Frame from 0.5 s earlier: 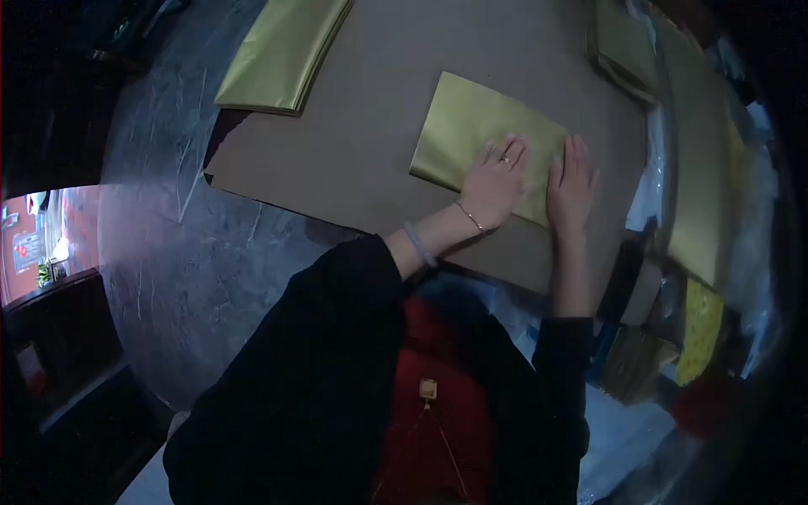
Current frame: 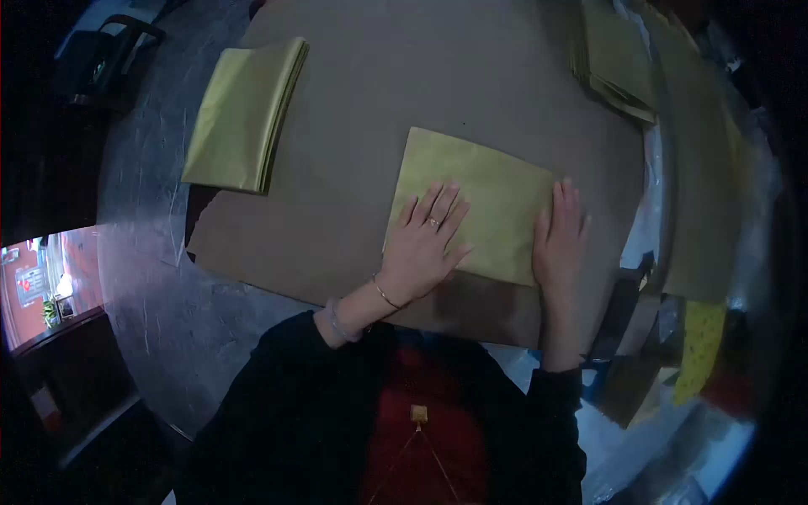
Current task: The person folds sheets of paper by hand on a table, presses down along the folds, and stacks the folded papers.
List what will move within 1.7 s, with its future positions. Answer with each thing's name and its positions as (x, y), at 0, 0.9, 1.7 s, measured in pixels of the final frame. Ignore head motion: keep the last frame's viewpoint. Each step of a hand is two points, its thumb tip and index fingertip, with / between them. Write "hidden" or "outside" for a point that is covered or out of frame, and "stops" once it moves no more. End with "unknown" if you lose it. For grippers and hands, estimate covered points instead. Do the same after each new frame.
left hand: (467, 248)/(468, 200) (466, 256)/(464, 198) (468, 213)/(459, 157)

